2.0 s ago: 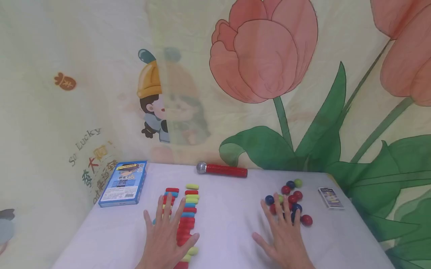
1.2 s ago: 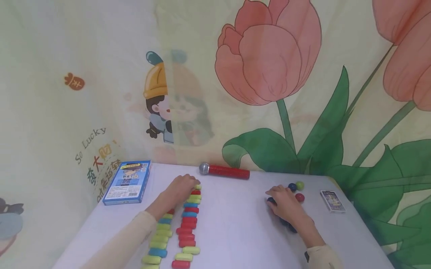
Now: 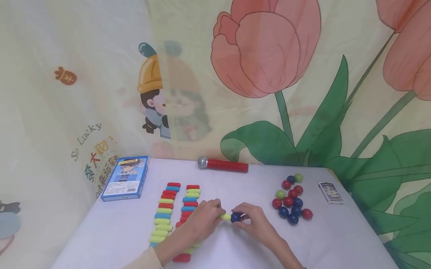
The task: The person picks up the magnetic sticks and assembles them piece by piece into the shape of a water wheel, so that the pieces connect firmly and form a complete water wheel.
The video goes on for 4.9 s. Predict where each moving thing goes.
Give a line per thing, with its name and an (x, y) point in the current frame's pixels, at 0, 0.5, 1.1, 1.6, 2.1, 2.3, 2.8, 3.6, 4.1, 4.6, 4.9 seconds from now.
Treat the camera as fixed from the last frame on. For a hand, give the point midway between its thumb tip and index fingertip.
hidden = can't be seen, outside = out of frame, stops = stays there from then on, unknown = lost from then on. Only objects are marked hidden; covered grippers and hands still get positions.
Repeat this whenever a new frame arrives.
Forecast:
dark blue magnetic ball: (236, 217) (243, 219) (243, 222) (235, 222) (236, 224) (237, 223) (239, 224) (235, 223) stops
yellow-green magnetic stick: (226, 217) (231, 218) (233, 215) (228, 213) (228, 213) (229, 212) (237, 213) hidden hidden (242, 221) hidden
red magnetic stick: (193, 187) hidden hidden (226, 223) (225, 225) (224, 225) (228, 218) (230, 212) (231, 212) (233, 211) hidden
yellow-green magnetic stick: (193, 191) (193, 191) (193, 191) (193, 191) (193, 191) (194, 191) (197, 191) (226, 220) (225, 221) (224, 218) (223, 216)
left hand: (225, 221) (203, 190) unknown

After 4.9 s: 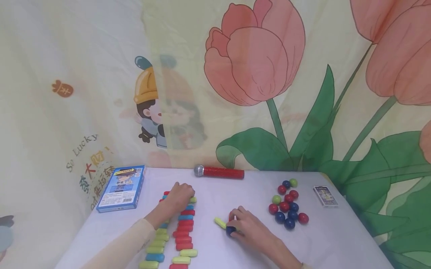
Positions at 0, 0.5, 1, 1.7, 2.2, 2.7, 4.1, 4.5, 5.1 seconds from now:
dark blue magnetic ball: (230, 230) (229, 227) (229, 228) (229, 229) (229, 229) (228, 227) (226, 223) stops
yellow-green magnetic stick: hidden hidden hidden hidden hidden (236, 238) (224, 236) (223, 236) (219, 231)
yellow-green magnetic stick: (220, 223) (228, 215) (227, 216) (226, 217) (226, 218) hidden hidden hidden hidden
yellow-green magnetic stick: (192, 200) (219, 225) (220, 225) (220, 227) (216, 226) (220, 218) (227, 212) (227, 211) hidden
light blue magnetic stick: (189, 207) (189, 207) (189, 207) (189, 207) (188, 207) (189, 207) (216, 216) (216, 216) (218, 211)
red magnetic stick: (188, 212) (188, 212) (188, 212) (188, 212) (188, 212) (188, 212) (188, 212) (188, 212) (203, 205)
left hand: (190, 202) (216, 226) (218, 227) (218, 229) (187, 205) (187, 209) (202, 209) (191, 210) (203, 210)
right hand: (228, 233) (227, 230) (226, 232) (225, 232) (228, 233) (227, 224) (228, 223) (225, 225) (223, 222)

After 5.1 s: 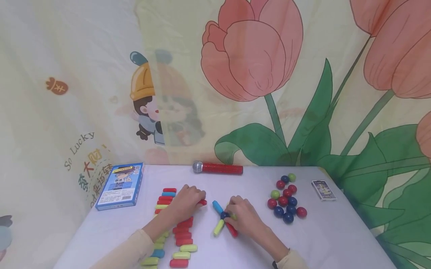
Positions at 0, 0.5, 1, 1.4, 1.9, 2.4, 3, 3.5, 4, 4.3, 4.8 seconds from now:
dark blue magnetic ball: (224, 216) (225, 215) (225, 215) (226, 215) (225, 217) (226, 221) (230, 223) (231, 224) stops
yellow-green magnetic stick: (219, 227) (219, 227) (221, 229) (221, 228) (219, 229) (226, 235) (236, 235) (241, 233) (243, 233) (245, 225) (245, 224)
red magnetic stick: (231, 229) (231, 229) (234, 226) (234, 224) (232, 227) (236, 225) (240, 222) (240, 218) (241, 218) (237, 211) (238, 212)
light blue magnetic stick: (218, 207) (219, 206) hidden hidden hidden hidden hidden hidden (221, 237) (230, 240) (230, 241)
red magnetic stick: (202, 202) (217, 215) hidden hidden hidden (214, 233) (223, 237) (230, 239) (232, 240) (241, 236) (241, 238)
dark blue magnetic ball: (279, 211) (279, 211) (278, 208) (277, 211) (248, 214) (241, 206) (235, 201) (230, 201) (227, 201) (217, 204) (218, 204)
dark blue magnetic ball: (288, 217) (288, 217) (288, 217) (288, 217) (288, 217) (287, 218) (252, 219) (250, 213) (249, 211) (240, 203) (241, 203)
dark blue magnetic ball: (291, 209) (291, 209) (291, 209) (291, 209) (291, 209) (291, 209) (291, 209) (296, 214) (281, 226) (262, 230) (259, 221)
left hand: (202, 207) (217, 218) (224, 217) (226, 219) (227, 220) (225, 226) (229, 227) (231, 227) (233, 228) (235, 227) (239, 226)
right hand: (223, 218) (223, 218) (267, 208) (277, 213) (247, 215) (283, 222) (248, 220) (292, 219) (275, 229) (257, 235) (254, 225)

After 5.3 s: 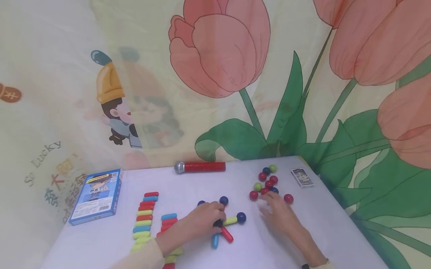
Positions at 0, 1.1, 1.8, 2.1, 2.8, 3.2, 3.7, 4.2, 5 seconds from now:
yellow-green magnetic stick: (230, 220) hidden (227, 212) (228, 210) (220, 206) (220, 207) hidden hidden hidden
red magnetic stick: hidden (215, 208) hidden hidden hidden (207, 217) hidden hidden hidden
yellow-green magnetic stick: hidden (204, 221) hidden hidden hidden hidden (211, 233) (217, 232) (217, 231)
yellow-green magnetic stick: hidden hidden (215, 236) (216, 237) (230, 242) (229, 242) (226, 237) (232, 231) (232, 227)
light blue magnetic stick: (215, 241) (231, 242) (229, 235) (229, 234) (237, 227) (239, 228) (235, 227) (235, 221) (234, 217)
red magnetic stick: (227, 235) (238, 228) (234, 223) (234, 223) (237, 213) (235, 215) (233, 216) (229, 207) (227, 205)
dark blue magnetic ball: (201, 203) (197, 221) hidden hidden hidden hidden (200, 241) (211, 246) (213, 244)
dark blue magnetic ball: (224, 201) (213, 202) (210, 202) (209, 201) (201, 215) (200, 214) hidden hidden hidden
dark blue magnetic ball: (241, 217) (235, 206) (231, 203) (231, 203) (219, 201) (219, 201) (218, 200) (208, 200) (205, 199)
red magnetic ball: (288, 199) (248, 227) (246, 222) (245, 223) (243, 210) (242, 211) (241, 211) (232, 200) (229, 198)
dark blue magnetic ball: (274, 191) (274, 191) (274, 191) (274, 193) (250, 227) (248, 228) (247, 229) (247, 220) (246, 214)
red magnetic ball: (265, 191) (265, 191) (265, 191) (265, 191) (265, 191) (265, 191) (265, 191) (266, 211) (243, 235)
left hand: (223, 227) (236, 230) (222, 228) (221, 227) (235, 228) (236, 228) (223, 227) (222, 223) (227, 222)
right hand: (258, 206) (243, 230) (254, 209) (274, 196) (245, 231) (243, 231) (266, 196) (264, 215) (236, 238)

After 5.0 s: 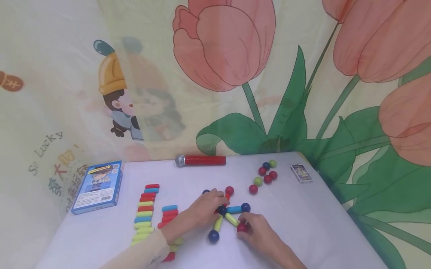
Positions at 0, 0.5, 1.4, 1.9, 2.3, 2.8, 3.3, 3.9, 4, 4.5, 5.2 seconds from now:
yellow-green magnetic stick: hidden (211, 200) (213, 201) (213, 201) (213, 201) hidden hidden hidden hidden (227, 198) (228, 200)
red magnetic stick: hidden hidden (209, 214) (209, 214) (209, 214) (208, 215) (210, 211) (215, 205) stops
yellow-green magnetic stick: (232, 220) (235, 222) (234, 224) hidden hidden hidden (230, 230) (228, 225) (228, 225) (223, 227) (222, 229)
light blue magnetic stick: (234, 210) (238, 210) hidden hidden hidden hidden hidden (235, 219) hidden hidden hidden
dark blue magnetic ball: (213, 236) (213, 238) (210, 237) (210, 237) (210, 237) (207, 239) (206, 234) (203, 222) (203, 222) (199, 220) (199, 221)
dark blue magnetic ball: hidden (197, 214) (197, 214) (197, 214) (197, 214) (198, 214) (199, 209) (206, 199) stops
dark blue magnetic ball: (206, 193) (207, 194) (208, 195) (208, 195) (208, 195) (210, 194) (213, 192) (225, 190) (225, 190) (227, 192) (230, 195)
dark blue magnetic ball: (246, 208) (245, 208) (247, 212) (248, 214) (248, 214) hidden hidden (247, 228) (247, 228) (245, 231) (244, 236)
red magnetic ball: (242, 228) (242, 227) (237, 235) (237, 235) (237, 235) (236, 240) (234, 240) (226, 240) (226, 240) (219, 242) (217, 245)
light blue magnetic stick: (170, 208) (170, 208) (172, 207) (203, 198) (206, 200) (205, 204) (207, 200) (217, 194) (217, 194) (218, 195) (220, 197)
red magnetic stick: (170, 214) (170, 214) (170, 214) hidden hidden hidden (171, 213) (179, 205) (187, 202) (204, 204) (204, 209)
left hand: (227, 215) (236, 223) (169, 209) (198, 203) (202, 205) (190, 203) (172, 212) (180, 210) (187, 208) (203, 208) (192, 207)
right hand: (236, 231) (236, 229) (214, 214) (213, 215) (213, 217) (209, 216) (209, 215) (224, 213) (223, 214) (221, 217) (221, 220)

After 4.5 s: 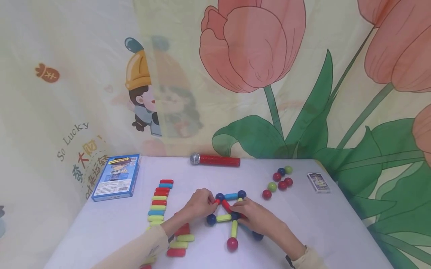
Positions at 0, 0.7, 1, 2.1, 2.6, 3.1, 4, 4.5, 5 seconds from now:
red magnetic stick: (227, 206) (228, 208) (229, 208) (235, 205) (236, 206) (236, 205) hidden hidden hidden
yellow-green magnetic stick: (224, 218) (224, 219) (224, 220) (225, 212) (225, 211) (225, 211) (225, 209) stops
yellow-green magnetic stick: (234, 229) (233, 231) (233, 232) (226, 226) (224, 225) (224, 225) (221, 221) stops
dark blue magnetic ball: (211, 219) (211, 220) (212, 219) (215, 206) (216, 202) (217, 202) (216, 199) stops
dark blue magnetic ball: (220, 197) (221, 198) (223, 198) (234, 196) (238, 197) stops
dark blue magnetic ball: (242, 194) (245, 197) (247, 199) (255, 207) (258, 213) (258, 213) hidden hidden hidden
dark blue magnetic ball: (257, 235) (256, 240) (257, 244) (245, 248) (238, 249) (237, 249) (233, 247) stops
red magnetic ball: (232, 244) (230, 246) (229, 248) (216, 235) (212, 231) (211, 231) (210, 223) stops
light blue magnetic stick: (231, 197) (233, 198) (235, 199) (244, 200) (247, 203) (247, 203) hidden hidden hidden
red magnetic stick: (216, 204) (216, 209) (218, 208) (225, 200) (227, 200) (227, 200) stops
red magnetic stick: (182, 215) (182, 215) (182, 215) (200, 207) (213, 208) (213, 211) (213, 214) (213, 209) (214, 209)
left hand: (215, 208) (205, 206) (182, 214) (202, 212) (213, 213) (213, 217) (209, 226) (183, 224) (179, 219)
right hand: (233, 219) (233, 222) (231, 226) (229, 225) (227, 225) (228, 224) (214, 214) (232, 226) (232, 223)

